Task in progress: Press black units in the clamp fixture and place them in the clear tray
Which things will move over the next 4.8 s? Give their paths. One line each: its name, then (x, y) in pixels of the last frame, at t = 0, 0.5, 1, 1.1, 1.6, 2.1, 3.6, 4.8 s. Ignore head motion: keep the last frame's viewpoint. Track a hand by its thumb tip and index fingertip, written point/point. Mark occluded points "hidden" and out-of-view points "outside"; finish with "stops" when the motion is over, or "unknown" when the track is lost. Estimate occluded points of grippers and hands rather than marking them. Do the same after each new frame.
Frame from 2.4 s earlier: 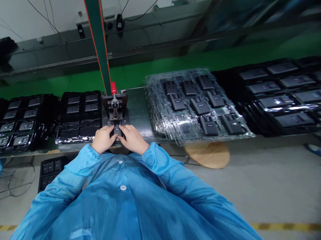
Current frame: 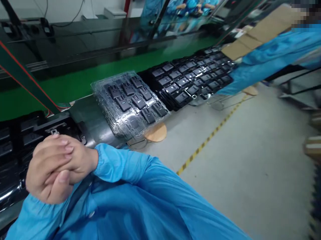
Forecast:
black rectangular unit: (77, 151) (77, 151) (77, 151) (77, 151) (77, 151) (76, 150) (129, 131) (132, 123)
black rectangular unit: (124, 104) (124, 104) (124, 104) (124, 104) (124, 104) (119, 96) (127, 101) (127, 101)
left hand: (68, 167)/(68, 157) (66, 168)/(65, 159) (62, 156)/(55, 145) (69, 162)/(65, 155) (78, 164)/(74, 157) (76, 156)/(72, 153) (129, 130)/(121, 131) (134, 124)/(129, 117)
right hand: (50, 181)/(48, 174) (53, 180)/(50, 173) (94, 124)/(91, 105) (120, 120)/(121, 107) (123, 120)/(124, 110) (118, 115)/(119, 106) (142, 98)/(129, 101) (185, 116)/(180, 113)

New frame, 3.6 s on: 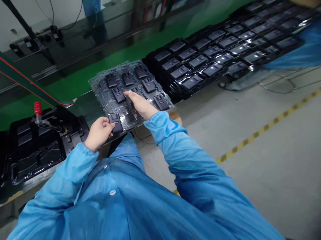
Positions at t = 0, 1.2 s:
black rectangular unit: (116, 123) (126, 115)
left hand: (117, 122)/(111, 124) (128, 117)/(123, 110)
right hand: (129, 90)/(122, 93) (184, 105)/(180, 101)

